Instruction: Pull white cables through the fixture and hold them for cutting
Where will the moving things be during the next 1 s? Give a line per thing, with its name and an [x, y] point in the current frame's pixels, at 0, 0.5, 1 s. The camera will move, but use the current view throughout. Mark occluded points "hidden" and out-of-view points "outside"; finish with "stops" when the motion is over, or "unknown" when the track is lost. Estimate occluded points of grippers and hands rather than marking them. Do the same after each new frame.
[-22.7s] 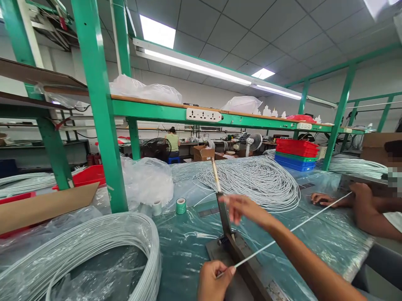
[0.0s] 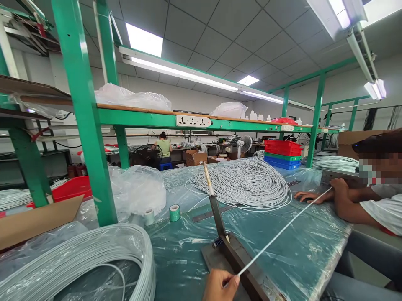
metal cutter lever with wooden handle: [213, 201] [213, 201] [222, 196]

